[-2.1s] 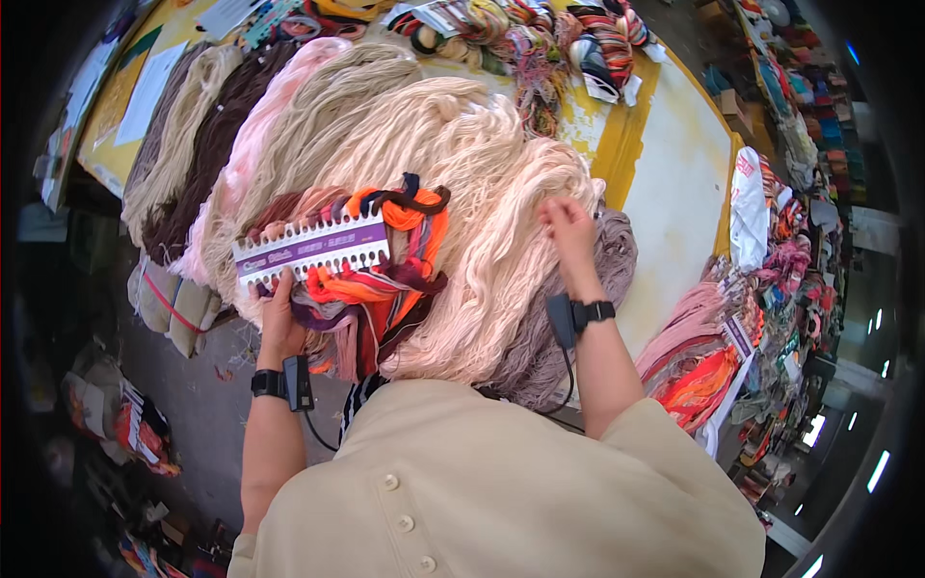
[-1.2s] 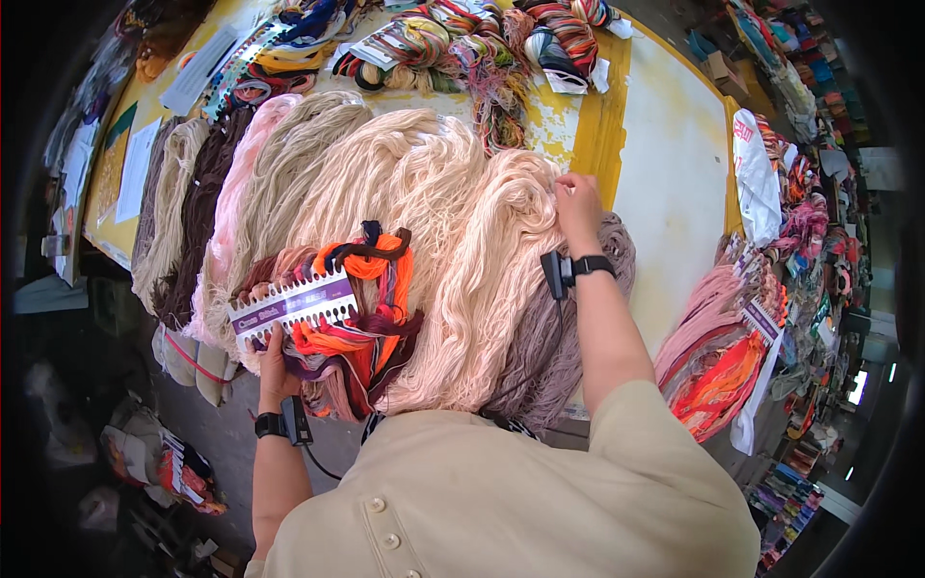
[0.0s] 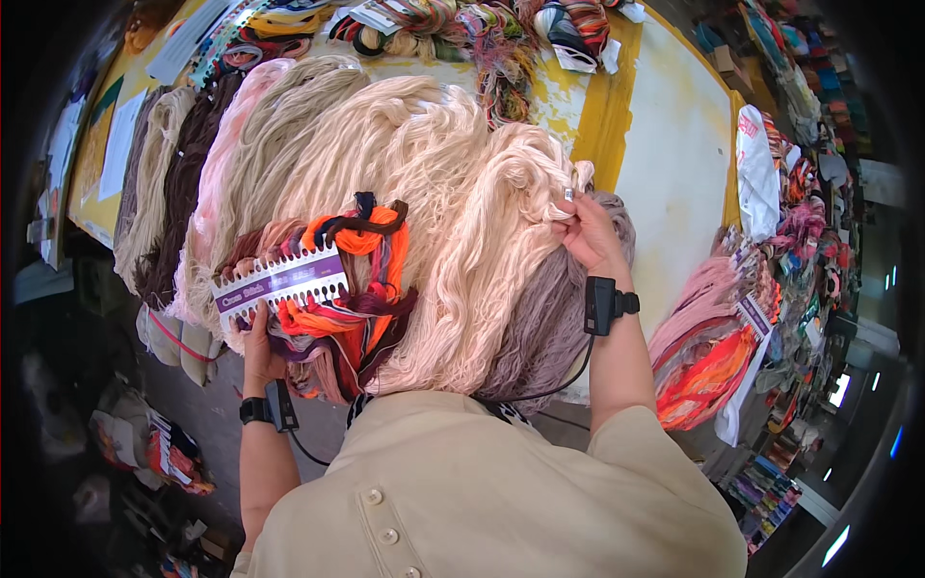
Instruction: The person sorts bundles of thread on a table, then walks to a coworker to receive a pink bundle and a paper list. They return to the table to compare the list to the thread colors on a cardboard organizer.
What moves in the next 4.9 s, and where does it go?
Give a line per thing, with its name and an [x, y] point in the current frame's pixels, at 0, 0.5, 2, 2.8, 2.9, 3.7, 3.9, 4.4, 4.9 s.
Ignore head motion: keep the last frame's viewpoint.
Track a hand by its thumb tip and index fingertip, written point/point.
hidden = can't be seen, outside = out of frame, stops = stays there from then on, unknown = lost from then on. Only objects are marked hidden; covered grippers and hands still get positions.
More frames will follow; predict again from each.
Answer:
purple and white thread organizer card with threads: [280, 282] [293, 284] [116, 343] [109, 337] [108, 336] [106, 336] [101, 329] [76, 254] [165, 215]
left hand: [261, 302]/[266, 293] [268, 304]/[269, 295] [120, 372]/[116, 341] [113, 363]/[113, 342] [112, 363]/[112, 342] [112, 359]/[112, 344] [110, 354]/[110, 339] [79, 288]/[82, 279] [137, 247]/[139, 234]
right hand: [568, 194]/[562, 190] [481, 93]/[481, 88] [129, 356]/[136, 348] [114, 345]/[130, 335] [113, 344]/[129, 334] [112, 340]/[121, 328] [103, 336]/[113, 322] [98, 241]/[106, 243] unknown

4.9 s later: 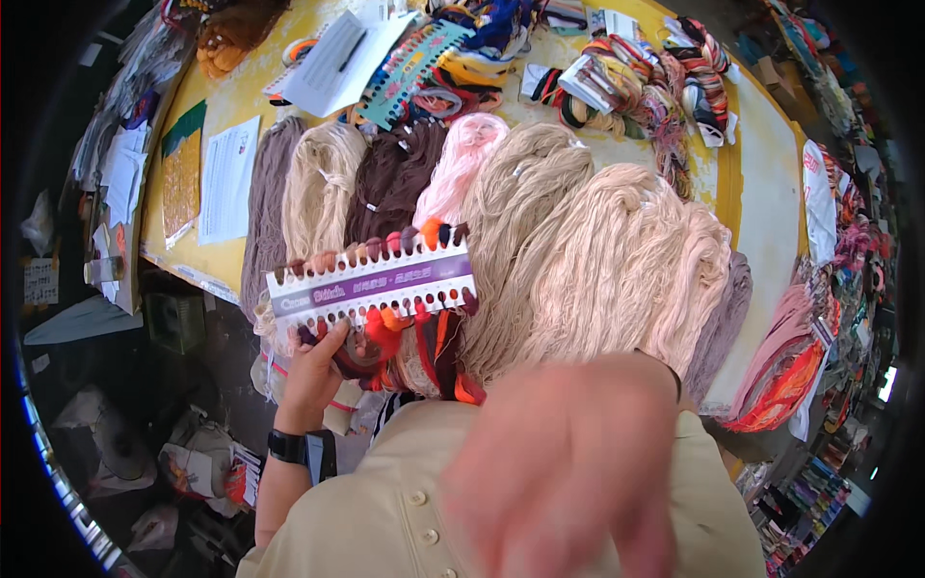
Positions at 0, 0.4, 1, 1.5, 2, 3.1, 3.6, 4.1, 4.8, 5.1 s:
purple and white thread organizer card with threads: [373, 285] [359, 279] [337, 299] [334, 308] [335, 309] [338, 300] [329, 310] [334, 306] [334, 302] [333, 312]
left hand: [338, 324]/[327, 305] [333, 314]/[337, 308] [316, 334]/[304, 323] [314, 344]/[302, 329] [316, 343]/[305, 331] [320, 339]/[310, 329] [320, 346]/[314, 330] [324, 348]/[307, 334] [323, 344]/[313, 327] [320, 349]/[311, 339]
right hand: outside/[504, 548] [430, 194]/[419, 189] [504, 133]/[512, 130] [512, 175]/[506, 179] [499, 179]/[498, 175] [455, 221]/[450, 210] [402, 285]/[395, 285] [397, 291]/[389, 283] [385, 294]/[381, 294] [395, 233]/[397, 225]

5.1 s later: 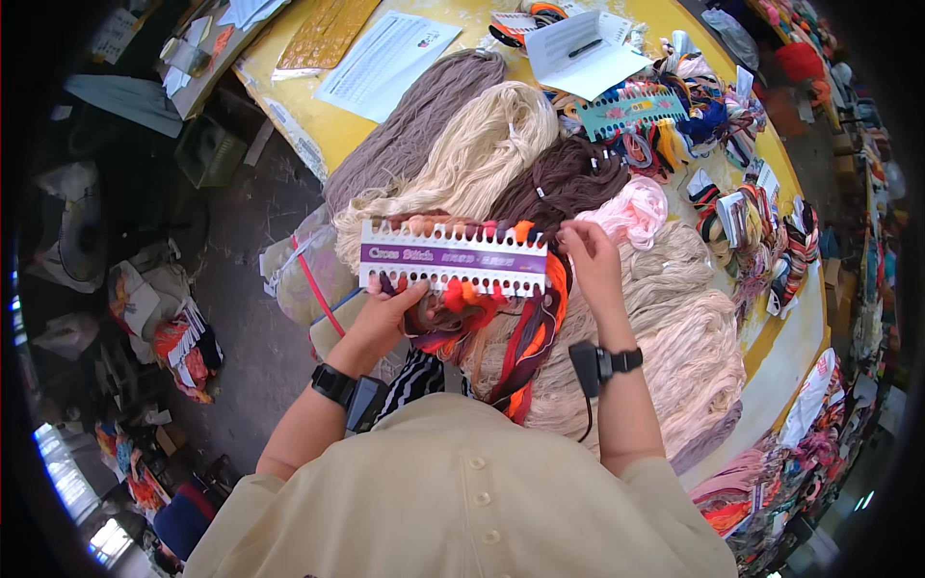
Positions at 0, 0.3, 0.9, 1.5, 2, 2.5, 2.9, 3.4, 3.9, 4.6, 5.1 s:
purple and white thread organizer card with threads: [454, 259] [442, 250] [431, 256] [437, 264] [436, 231] [311, 204] [296, 196] [296, 201] [320, 133] [364, 117] [368, 117]
left hand: [421, 286]/[407, 268] [414, 275]/[399, 257] [406, 284]/[382, 267] [407, 290]/[390, 273] [390, 257]/[387, 229] [278, 263]/[284, 212] [260, 259]/[273, 207] [262, 263]/[267, 211] [259, 185]/[263, 175] [291, 153]/[305, 147] [297, 155]/[309, 151]
right hand: [563, 234]/[562, 227] [560, 177]/[567, 175] [540, 150]/[532, 155] [553, 168]/[537, 161] [527, 255]/[512, 252] [377, 230]/[394, 214] [349, 218]/[372, 204] [349, 221]/[363, 212] [393, 136]/[398, 131] [436, 122]/[441, 121] [447, 129]/[450, 126]

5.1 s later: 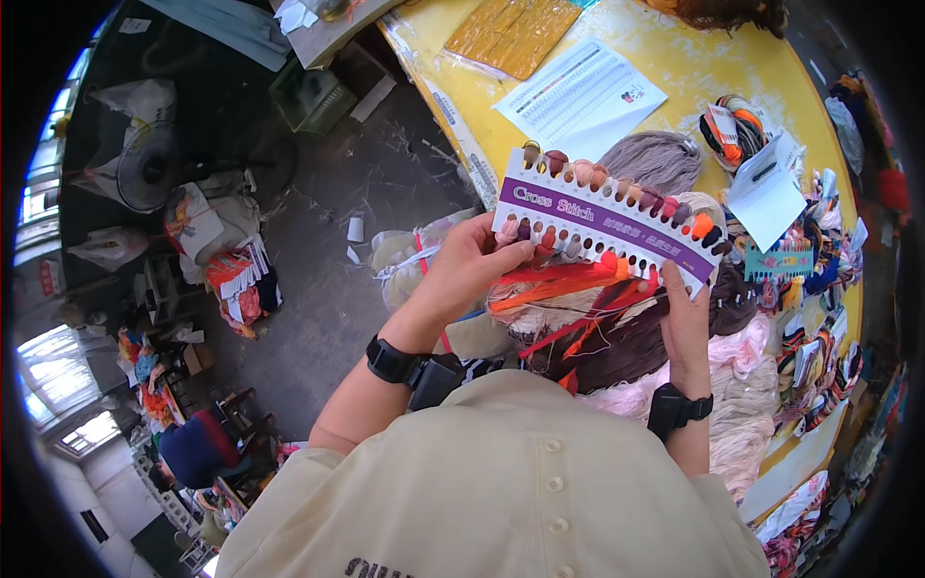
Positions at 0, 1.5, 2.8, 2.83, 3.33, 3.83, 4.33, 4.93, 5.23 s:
purple and white thread organizer card with threads: [607, 221] [608, 225] [550, 284] [551, 285] [556, 289] [566, 264] [549, 287] [538, 309] [553, 370]
left hand: [532, 246]/[537, 235] [535, 237]/[536, 237] [503, 277]/[501, 286] [504, 277]/[501, 285] [510, 282]/[508, 290] [511, 261]/[517, 272] [488, 284]/[491, 299] [462, 304]/[470, 321] [473, 333]/[497, 354]
right hand: [670, 267]/[665, 252] [661, 267]/[655, 255] [682, 191]/[669, 190] [682, 191]/[669, 190] [680, 194]/[676, 193] [670, 275]/[663, 270] [619, 321]/[610, 309] [615, 355]/[608, 340] [607, 430]/[609, 410]

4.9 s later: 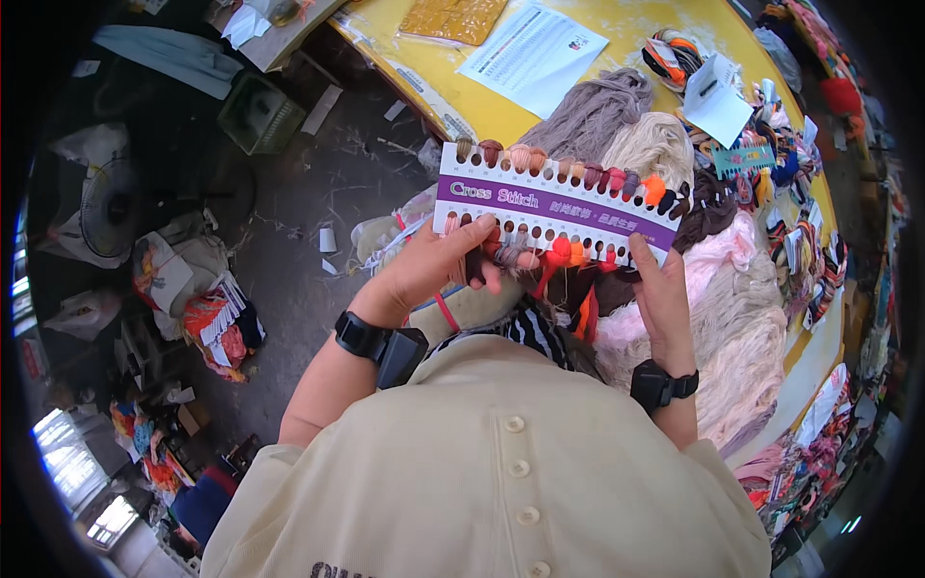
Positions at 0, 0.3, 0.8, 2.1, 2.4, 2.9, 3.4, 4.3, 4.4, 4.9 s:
purple and white thread organizer card with threads: [558, 208] [591, 257] [644, 390] [710, 544] [713, 538] [738, 494] [734, 499] [755, 475] [754, 475] [748, 480]
left hand: [486, 214]/[494, 237] [510, 228]/[532, 258] [546, 389]/[564, 367] [687, 411]/[691, 396] [658, 399]/[690, 384] [672, 414]/[691, 398] [675, 411]/[695, 397] [751, 461]/[744, 462] [751, 460]/[744, 460] [736, 460]/[729, 456]
right hand: [640, 238]/[626, 230] [657, 313]/[649, 297] [681, 441]/[677, 421] [681, 569]/[686, 563] [689, 566]/[694, 559] [722, 539]/[726, 532] [719, 543]/[723, 536] [743, 502]/[744, 492] [742, 502]/[743, 491] [737, 507]/[738, 499]

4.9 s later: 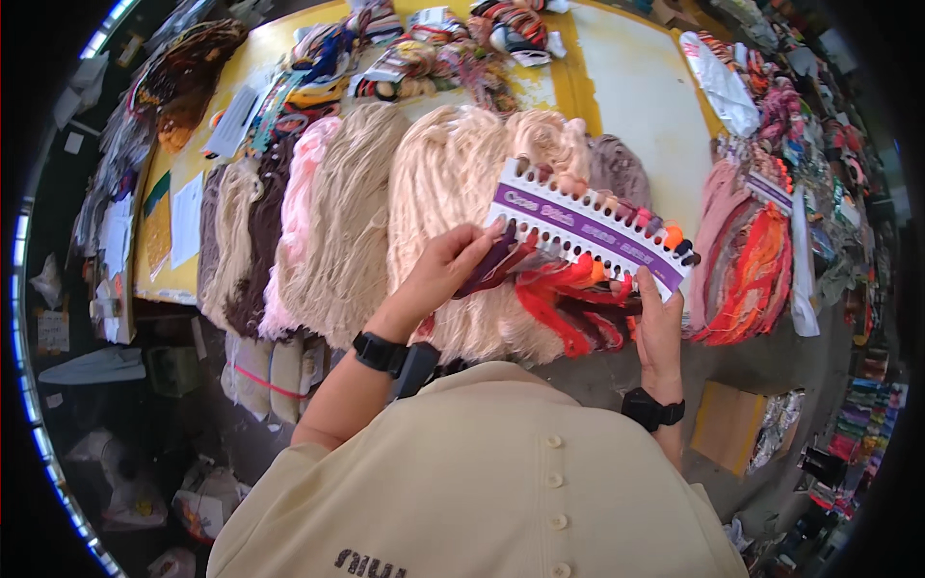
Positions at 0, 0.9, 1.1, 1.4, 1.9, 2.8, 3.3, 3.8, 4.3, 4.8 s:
purple and white thread organizer card with threads: [590, 230] [583, 289] [568, 283] [577, 278] [701, 309] [823, 124] [669, 198] [700, 153] stops
mauve-gray thread bundle: [619, 173] [619, 173] [619, 173] [619, 173] [619, 173] [619, 173] [619, 173] [619, 173] [695, 189] [731, 171]
left hand: [484, 242]/[488, 249] [427, 248]/[434, 265] [427, 247]/[435, 263] [428, 248]/[435, 263] [424, 253]/[431, 268] [367, 304]/[374, 317] [496, 274]/[493, 291] [485, 284]/[486, 299] [519, 289]/[521, 265] [508, 305]/[500, 268]
right hand: [650, 271]/[642, 260] [603, 335]/[598, 327] [594, 326]/[590, 315] [604, 321]/[603, 309] [702, 362]/[704, 355] [826, 129]/[822, 121] [672, 230]/[670, 224] [708, 193]/[709, 193] [631, 233]/[638, 205] [652, 182]/[655, 181]

